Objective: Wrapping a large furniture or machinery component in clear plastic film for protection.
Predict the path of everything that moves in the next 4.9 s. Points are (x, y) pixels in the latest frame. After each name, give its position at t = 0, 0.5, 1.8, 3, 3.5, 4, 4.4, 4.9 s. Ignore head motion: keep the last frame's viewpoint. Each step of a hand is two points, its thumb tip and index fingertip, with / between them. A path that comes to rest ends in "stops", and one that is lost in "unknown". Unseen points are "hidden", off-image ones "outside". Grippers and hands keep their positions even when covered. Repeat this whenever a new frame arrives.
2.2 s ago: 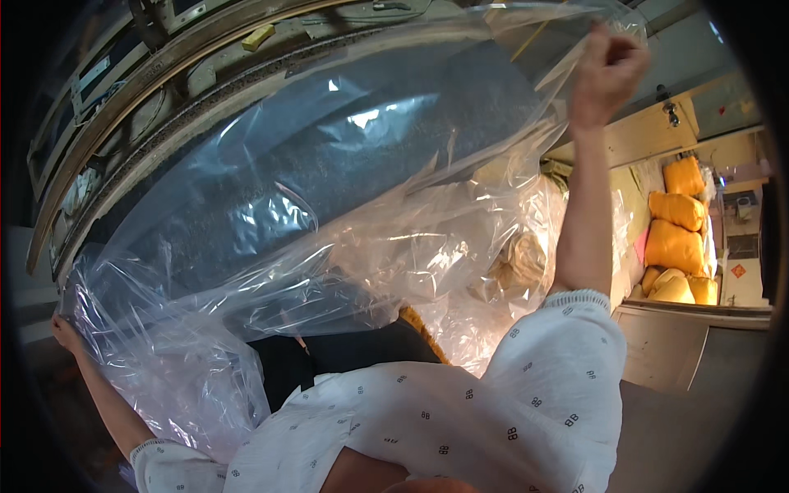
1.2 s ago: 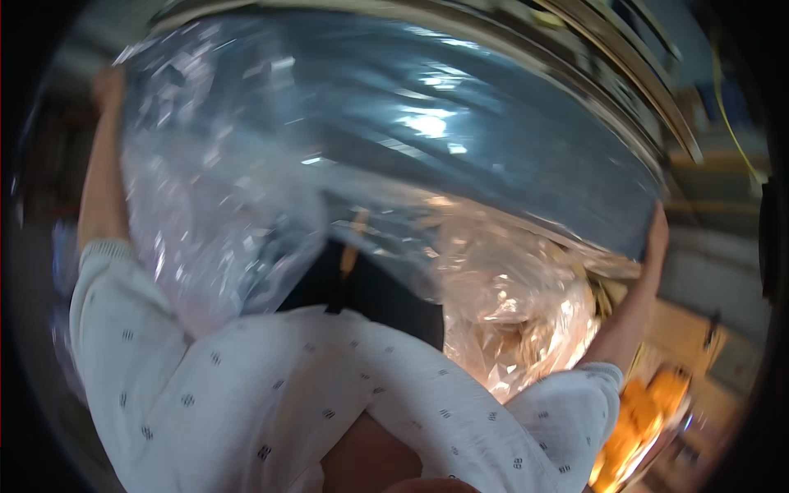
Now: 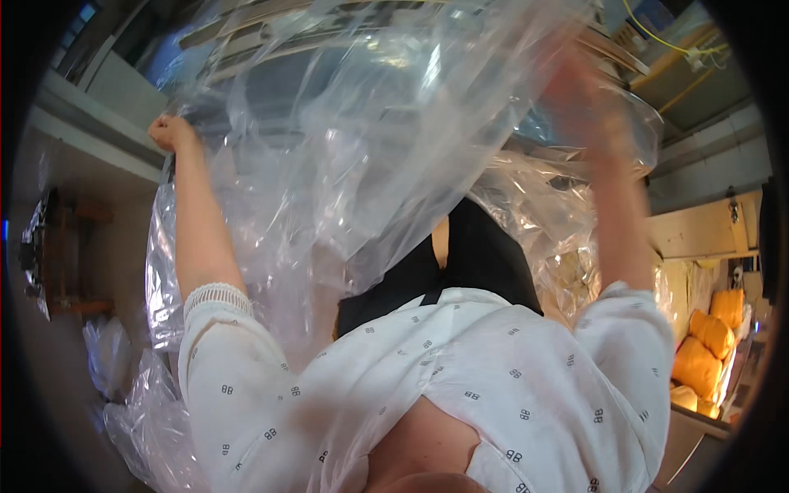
large clear plastic film sheet: (357, 160) (539, 191) (465, 186) (405, 150) (394, 145) (385, 132) (346, 141) (321, 169)
left hand: (179, 88)/(177, 90) (165, 105)/(164, 106) (114, 170)/(119, 165) (223, 56)/(221, 59) (187, 81)/(193, 82) (201, 64)/(212, 72) (143, 95)/(157, 86) (145, 123)/(148, 113)
right hand: (606, 98)/(586, 90) (758, 230)/(760, 231) (599, 102)/(601, 101) (637, 95)/(637, 97) (648, 93)/(641, 92) (645, 79)/(640, 87) (632, 118)/(636, 115) (624, 126)/(626, 126)

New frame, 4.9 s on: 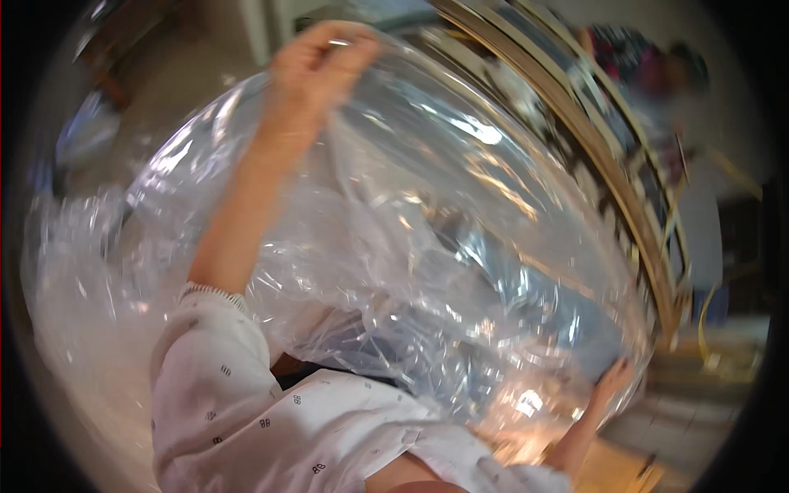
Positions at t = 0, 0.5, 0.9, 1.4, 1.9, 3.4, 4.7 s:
large clear plastic film sheet: (425, 234) (484, 310) (524, 339) (555, 361) (545, 340) (457, 344) (503, 289)
left hand: (366, 49)/(372, 42) (229, 31)/(227, 28) (404, 30)/(408, 21) (559, 219)/(560, 205) (551, 237)/(548, 235) (266, 258)/(267, 258) (481, 88)/(455, 86)
right hand: (623, 358)/(624, 358) (578, 397)/(594, 384) (591, 414)/(598, 406) (598, 408)/(598, 401) (633, 345)/(636, 341) (582, 286)/(588, 280) (638, 295)/(636, 302)

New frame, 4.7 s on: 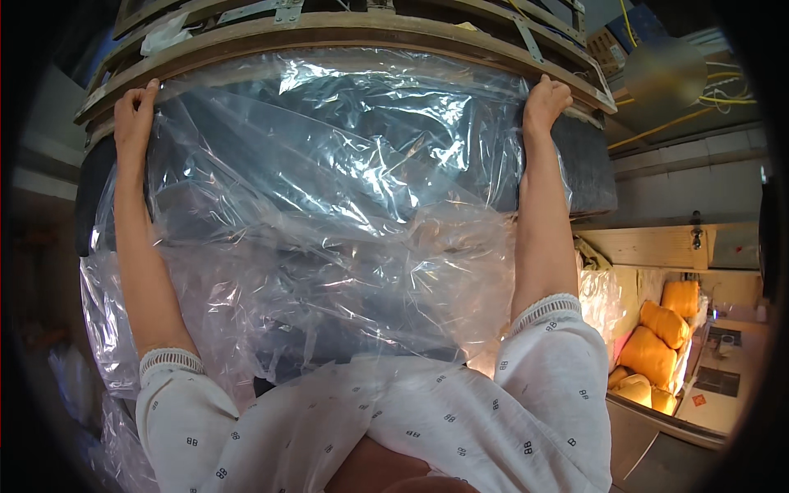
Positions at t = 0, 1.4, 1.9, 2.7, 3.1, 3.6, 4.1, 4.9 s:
large clear plastic film sheet: (339, 210) (451, 336) (451, 371) (327, 333) (281, 345) (419, 238) (384, 224) (286, 226)
left hand: (155, 82)/(147, 100) (596, 229)/(607, 217) (550, 290)/(571, 274) (128, 355)/(124, 348) (52, 263)/(50, 249) (114, 178)/(112, 174) (71, 174)/(72, 177) (84, 162)/(83, 168)
right hand: (543, 76)/(549, 85) (587, 272)/(586, 263) (571, 298)/(544, 294) (554, 178)/(543, 172) (628, 242)/(624, 227) (660, 197)/(676, 180) (606, 156)/(605, 147) (384, 354)/(369, 308)

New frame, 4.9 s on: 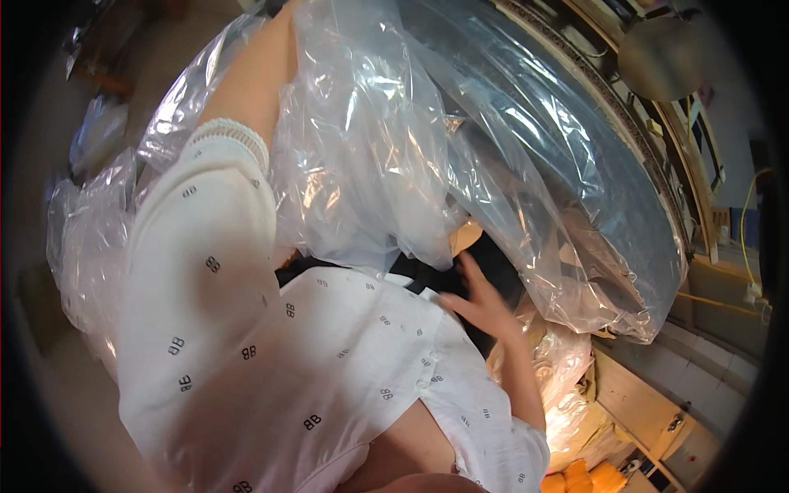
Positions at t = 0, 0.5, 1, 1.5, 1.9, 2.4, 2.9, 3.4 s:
large clear plastic film sheet: (432, 154) (462, 166) (546, 268) (515, 215) (537, 226) (523, 216) (500, 222) (485, 168)
left hand: outside outside outside outside outside outside (157, 9)/(166, 2) outside
right hand: (459, 296)/(468, 255) (633, 353)/(638, 343) (653, 462)/(665, 465) (636, 322)/(655, 318) (680, 326)/(670, 323) (674, 262)/(680, 257) (653, 240)/(660, 235) (709, 277)/(708, 276)

